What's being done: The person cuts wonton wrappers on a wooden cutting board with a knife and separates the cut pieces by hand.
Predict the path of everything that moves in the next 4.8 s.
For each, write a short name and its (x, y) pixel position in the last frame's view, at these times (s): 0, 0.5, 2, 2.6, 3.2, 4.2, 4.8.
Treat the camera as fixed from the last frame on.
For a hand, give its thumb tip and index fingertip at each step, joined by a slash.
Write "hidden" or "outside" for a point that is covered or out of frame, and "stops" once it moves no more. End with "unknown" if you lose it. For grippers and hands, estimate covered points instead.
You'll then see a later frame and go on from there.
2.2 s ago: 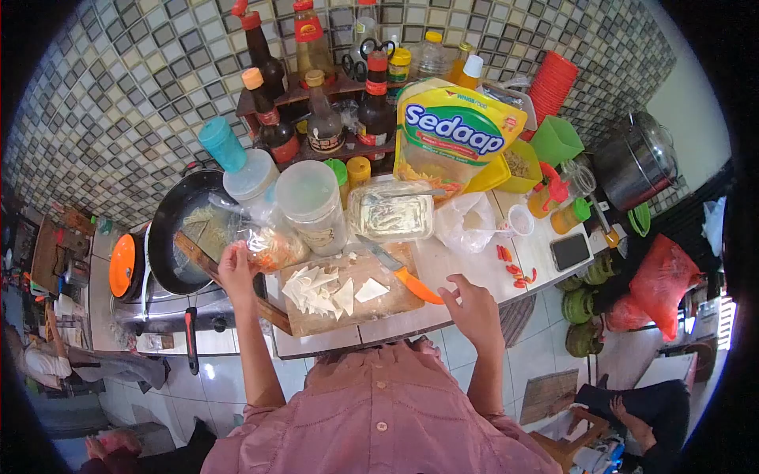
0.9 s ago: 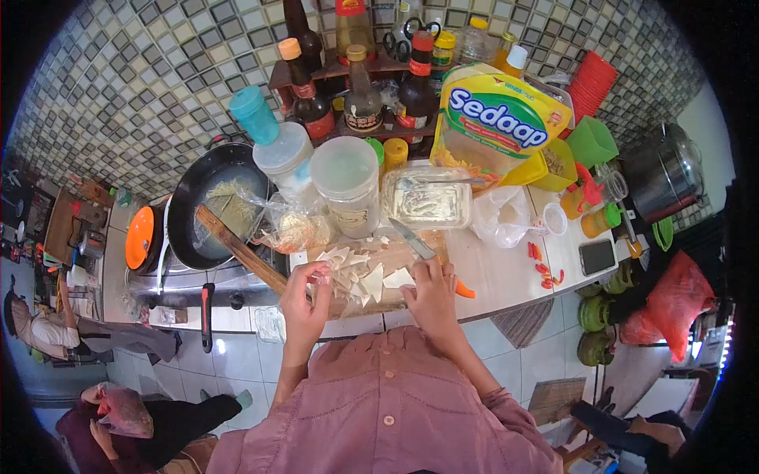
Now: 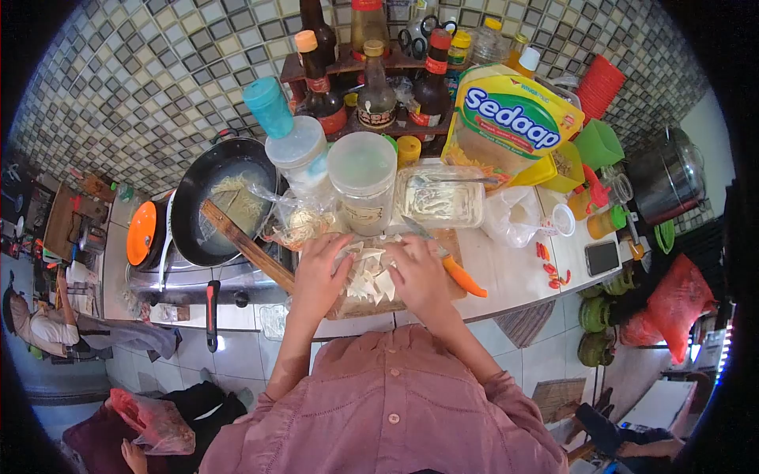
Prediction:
left hand: (351, 258)/(349, 239) (354, 266)/(353, 252) (156, 301)/(149, 285) (144, 304)/(128, 290) (145, 295)/(138, 280) (130, 298)/(128, 296) (141, 295)/(140, 296)
right hand: (395, 266)/(394, 246) (382, 262)/(375, 251) (429, 261)/(425, 246) (436, 257)/(434, 243) (438, 256)/(437, 242) stops

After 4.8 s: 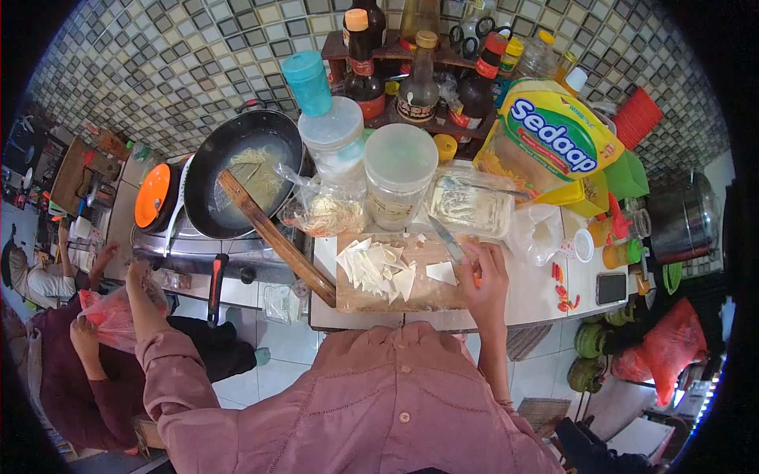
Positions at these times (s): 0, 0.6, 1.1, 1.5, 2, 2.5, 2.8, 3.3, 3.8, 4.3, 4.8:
small stack of triangular wrapper pieces: (441, 273) (441, 273) (435, 270) (427, 263) (417, 253) (426, 270) (423, 272) (442, 268) stops
left hand: (144, 258)/(143, 259) (154, 234)/(145, 220) (340, 271)/(342, 256) (366, 280)/(369, 265) (359, 273)/(363, 255) (408, 285)/(400, 248) (405, 279)/(395, 247) (376, 268)/(357, 229) (370, 269)/(345, 231) (364, 270)/(334, 235) (358, 271)/(327, 235)
right hand: (465, 260)/(466, 245) (469, 258)/(470, 244) (444, 274)/(443, 262) (394, 271)/(399, 253) (430, 265)/(434, 254) (449, 274)/(452, 269) (438, 278)/(437, 268) (465, 259)/(479, 243) (655, 315)/(665, 249) (646, 308)/(648, 242) (641, 304)/(638, 235)

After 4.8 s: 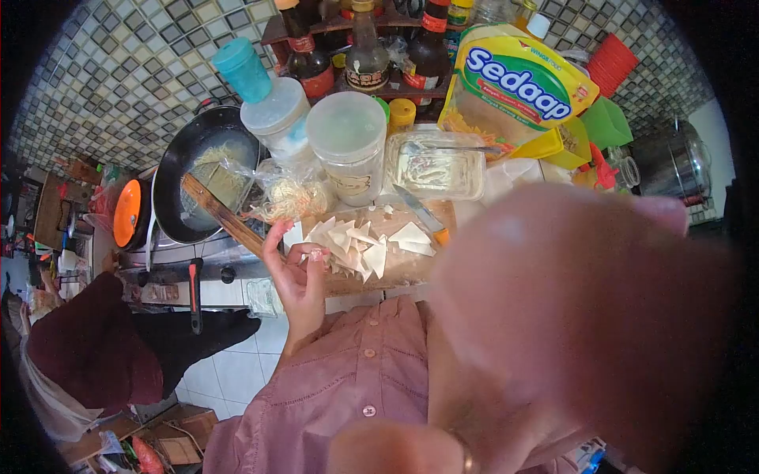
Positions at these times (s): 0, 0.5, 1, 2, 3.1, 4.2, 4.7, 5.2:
left hand: (319, 254)/(281, 221) (319, 254)/(280, 221) (319, 253)/(281, 221) (304, 255)/(263, 224) (333, 249)/(332, 229) (269, 248)/(257, 227) (284, 243)/(275, 223) (292, 239)/(287, 221)
right hand: (642, 260)/(628, 173) (639, 259)/(616, 168) (641, 263)/(611, 163) (662, 309)/(621, 166) (381, 248)/(378, 232) (433, 234)/(444, 206) (425, 244)/(427, 218) (405, 255)/(408, 241)

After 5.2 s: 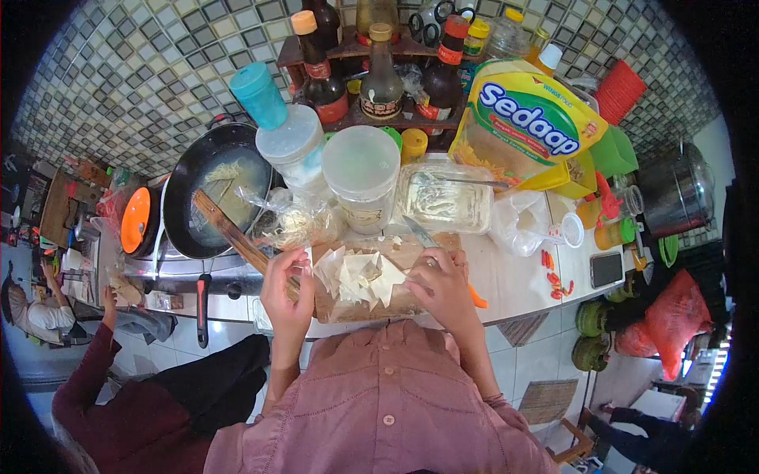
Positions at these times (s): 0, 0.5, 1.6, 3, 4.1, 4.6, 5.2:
orange-handled knife: (441, 257) (441, 257) (482, 264) (499, 284) (475, 271) stops
white wonton wrapper sheet: hidden hidden hidden hidden hidden (260, 330) (264, 311)
left hand: (303, 268)/(299, 250) (299, 269)/(296, 252) (419, 296)/(423, 262) (350, 277)/(344, 239) (337, 285)/(306, 247) (225, 308)/(238, 315) (284, 318)/(283, 310)
right hand: (412, 286)/(415, 273) (493, 204)/(511, 186) (485, 294)/(495, 285) (506, 310)/(516, 304) (492, 292)/(501, 275) (487, 296)/(497, 288) (449, 299)/(458, 293)

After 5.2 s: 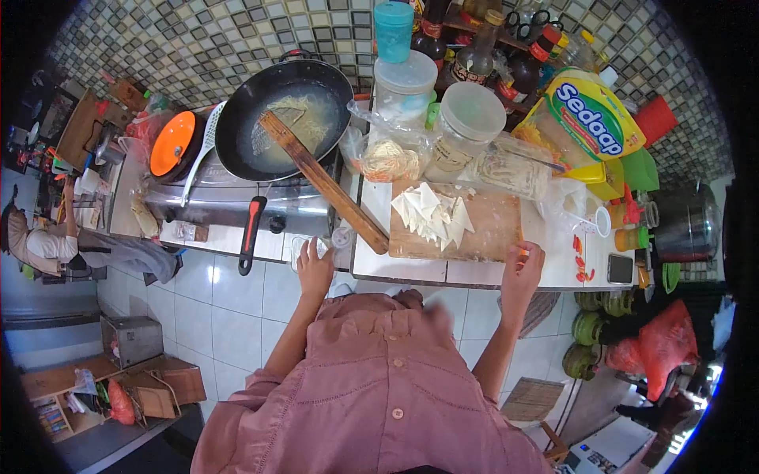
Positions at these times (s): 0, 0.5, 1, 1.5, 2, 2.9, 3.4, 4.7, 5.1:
orange-handled knife: (523, 237) (523, 237) (523, 237) (520, 236) (531, 239) (506, 269) stops
white wonton wrapper sheet: (307, 249) (302, 248) (322, 263) (375, 273) (507, 230) stops
left hand: (329, 258)/(329, 250) (325, 244)/(322, 244) (320, 251)/(323, 248) (348, 251)/(348, 245) (489, 217)/(481, 199) (495, 268)/(499, 236) (491, 265)/(496, 236) (494, 241)/(499, 211) (492, 242)/(498, 214)
right hand: (515, 249)/(521, 245) (508, 286)/(517, 281) (518, 290)/(527, 285) (517, 258)/(527, 249) (536, 262)/(540, 261) (506, 300)/(515, 294) (500, 302)/(509, 297) (500, 298)/(511, 291) (501, 295)/(512, 287)

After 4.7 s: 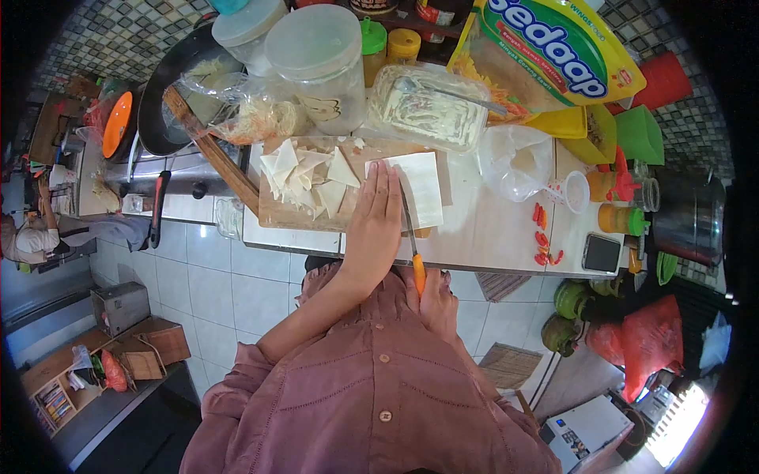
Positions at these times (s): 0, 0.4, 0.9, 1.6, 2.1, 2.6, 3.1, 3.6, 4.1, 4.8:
orange-handled knife: (413, 243) (413, 239) (409, 226) (412, 234) (411, 229) (409, 220) (407, 211) (410, 233) (437, 256) (431, 248)
white wonton wrapper sheet: (406, 192) (406, 192) (406, 192) (406, 192) (406, 192) (406, 192) (406, 192) (406, 192) (391, 198) (388, 218)
left hand: (389, 209)/(391, 169) (387, 209)/(391, 173) (390, 210)/(390, 174) (390, 209)/(390, 174) (391, 210)/(391, 174) (391, 211)/(390, 174) (394, 212)/(390, 175) (392, 211)/(391, 173) (383, 181)/(377, 156) (362, 225)/(349, 198)
right hand: (407, 280)/(425, 272) (404, 277)/(422, 269) (399, 269)/(414, 261) (403, 277)/(418, 273) (402, 277)/(417, 269) (401, 265)/(415, 257) (399, 251)/(422, 226) (406, 276)/(420, 266) (424, 296)/(436, 289) (420, 288)/(430, 280)

